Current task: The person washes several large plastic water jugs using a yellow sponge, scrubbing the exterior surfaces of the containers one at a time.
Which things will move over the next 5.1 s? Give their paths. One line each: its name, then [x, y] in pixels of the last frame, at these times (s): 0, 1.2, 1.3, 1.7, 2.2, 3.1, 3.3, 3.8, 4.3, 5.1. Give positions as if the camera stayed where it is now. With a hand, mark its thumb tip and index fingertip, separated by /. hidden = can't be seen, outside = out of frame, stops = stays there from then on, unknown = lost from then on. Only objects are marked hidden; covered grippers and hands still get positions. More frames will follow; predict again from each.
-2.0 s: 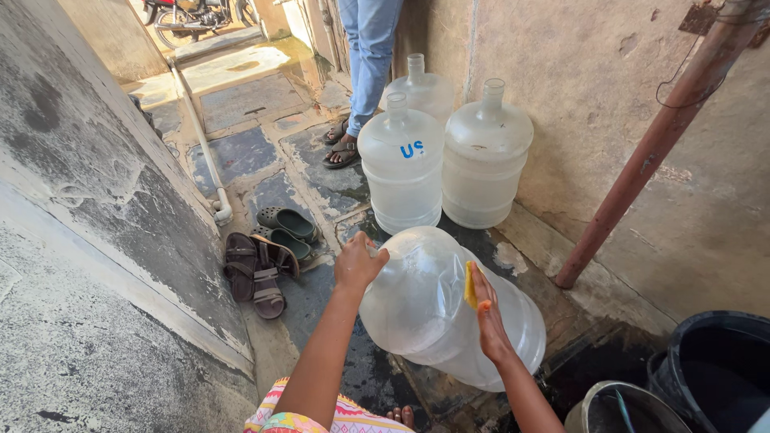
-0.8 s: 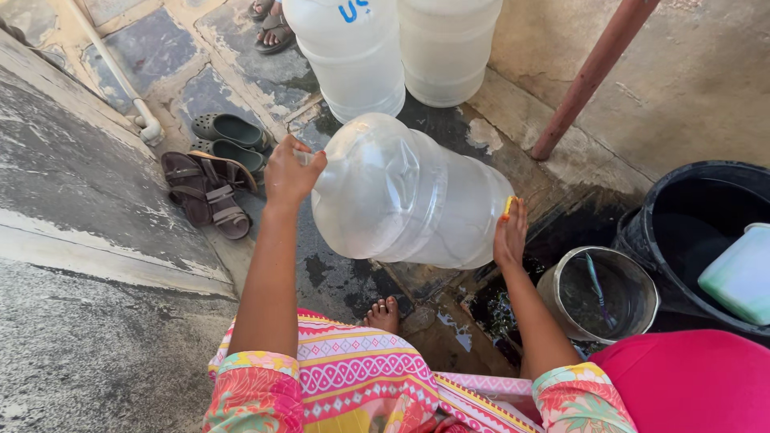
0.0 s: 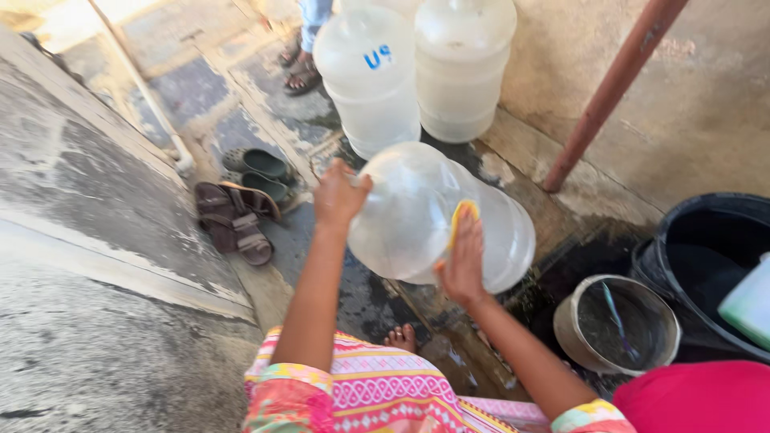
large clear plastic water jug: [436, 218] [444, 228] [464, 239] [431, 240] [448, 239] [440, 239] [445, 234] [452, 245] [437, 238] [437, 229]
yellow sponge: [462, 219] [443, 171] [451, 161] [416, 167] [450, 164] [441, 188] [425, 219] [491, 185] [470, 220] [464, 232]
left hand: [366, 177]/[346, 172] [406, 165]/[387, 158] [423, 168]/[405, 155] [389, 167]/[381, 167] [410, 169]/[400, 167] [398, 166]/[391, 166] [389, 168]/[383, 166] [426, 180]/[419, 178] [378, 175]/[371, 174] [371, 167]/[365, 170]
right hand: [438, 259]/[461, 209] [421, 230]/[435, 173] [433, 226]/[445, 158] [390, 229]/[402, 165] [443, 188]/[439, 159] [430, 223]/[423, 190] [420, 260]/[409, 221] [465, 218]/[492, 166] [450, 245]/[475, 201] [442, 258]/[475, 208]

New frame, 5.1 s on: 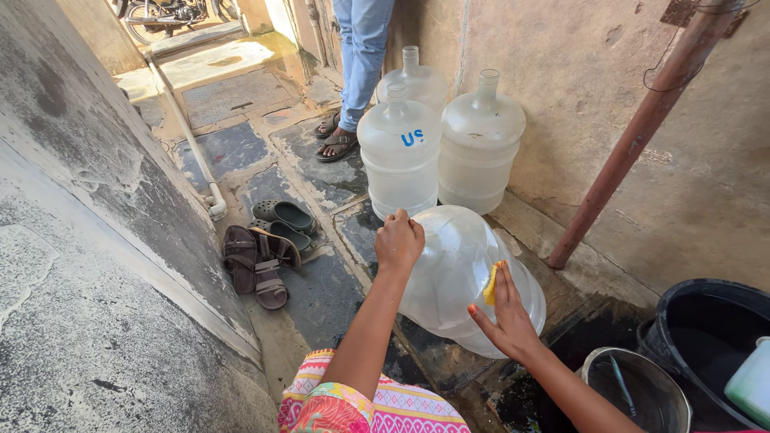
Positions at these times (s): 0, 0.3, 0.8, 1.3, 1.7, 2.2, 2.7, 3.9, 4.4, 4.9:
yellow sponge: [491, 285] [491, 282] [493, 248] [501, 251] [524, 281] [484, 263] [549, 323] [540, 298] [473, 251] [500, 248]
left hand: [411, 222]/[404, 224] [412, 223]/[405, 223] [418, 226]/[412, 224] [411, 228]/[406, 226] [394, 227]/[388, 227] [393, 226]/[385, 226] [401, 228]/[393, 227] [396, 234]/[375, 231] [396, 229]/[383, 228] [425, 241]/[405, 224]
right hand: [471, 306]/[501, 265] [472, 305]/[501, 261] [488, 263]/[497, 233] [503, 262]/[504, 240] [516, 280]/[528, 268] [485, 279]/[489, 247] [566, 302]/[540, 304] [550, 276]/[531, 288] [468, 272]/[476, 236] [488, 264]/[501, 235]

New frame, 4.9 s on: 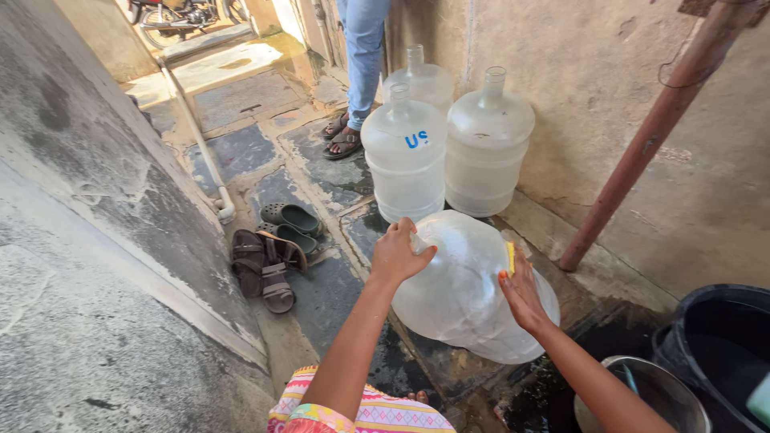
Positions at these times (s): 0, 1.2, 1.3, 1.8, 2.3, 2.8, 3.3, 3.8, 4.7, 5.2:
large clear plastic water jug: [470, 287] [471, 284] [470, 284] [475, 285] [475, 285] [469, 286] [478, 287] [478, 289] [475, 291] [491, 300]
yellow sponge: [510, 257] [514, 260] [511, 256] [512, 260] [510, 261] [497, 256] [474, 270] [488, 257] [501, 251] [486, 276]
left hand: [431, 250]/[411, 232] [438, 248]/[417, 233] [438, 248]/[416, 234] [435, 249]/[413, 234] [435, 249]/[410, 234] [433, 248]/[411, 232] [443, 252]/[424, 235] [445, 254]/[427, 236] [447, 256]/[430, 235] [455, 259]/[439, 231]
right hand: [497, 275]/[512, 243] [488, 289]/[516, 237] [489, 288]/[518, 238] [485, 292]/[515, 241] [480, 298]/[512, 244] [466, 314]/[491, 250] [453, 331]/[454, 275] [464, 312]/[469, 260] [477, 296]/[487, 249] [470, 308]/[465, 266]

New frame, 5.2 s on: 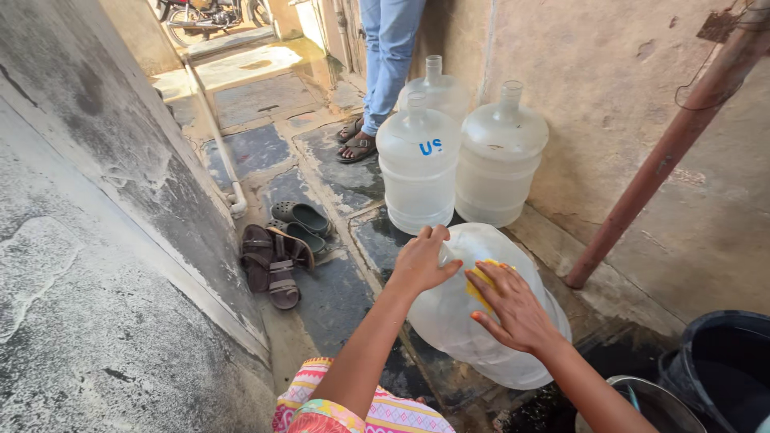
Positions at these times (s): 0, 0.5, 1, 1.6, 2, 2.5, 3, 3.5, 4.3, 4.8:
large clear plastic water jug: [486, 306] [481, 302] [474, 301] [464, 297] [465, 298] stops
yellow sponge: [482, 281] [478, 278] [473, 274] [483, 270] [510, 277] [498, 280] [477, 268] [490, 274] stops
left hand: [452, 264]/[437, 236] [455, 263]/[440, 237] [447, 260]/[430, 237] [431, 255]/[414, 238] [426, 254]/[409, 237] [425, 254]/[406, 237] [429, 257]/[411, 238] [442, 264]/[422, 240] [440, 266]/[419, 244] [445, 263]/[428, 243]
right hand: [466, 312]/[463, 270] [476, 295]/[478, 259] [461, 299]/[463, 263] [473, 289]/[487, 257] [502, 293]/[515, 265] [496, 301]/[506, 262] [454, 307]/[476, 257] [472, 320]/[491, 261] stops

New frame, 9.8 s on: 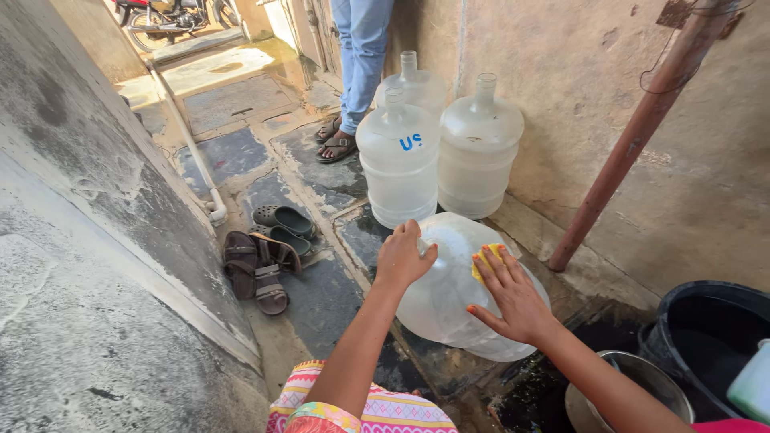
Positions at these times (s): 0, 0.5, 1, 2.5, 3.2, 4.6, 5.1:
large clear plastic water jug: [468, 287] [462, 285] [467, 284] [463, 285] [461, 282] [454, 276] [455, 278]
yellow sponge: [484, 261] [477, 260] [481, 258] [479, 259] [477, 256] [536, 327] [475, 273]
left hand: [429, 248]/[411, 235] [432, 246]/[413, 233] [428, 247]/[409, 234] [428, 248]/[409, 235] [424, 245]/[405, 233] [392, 236]/[373, 234] [401, 241]/[379, 233]
right hand: [466, 306]/[474, 256] [467, 305]/[475, 254] [465, 304]/[473, 254] [464, 304]/[473, 255] [462, 298]/[471, 250] [565, 304]/[523, 303] [483, 283]/[486, 256]

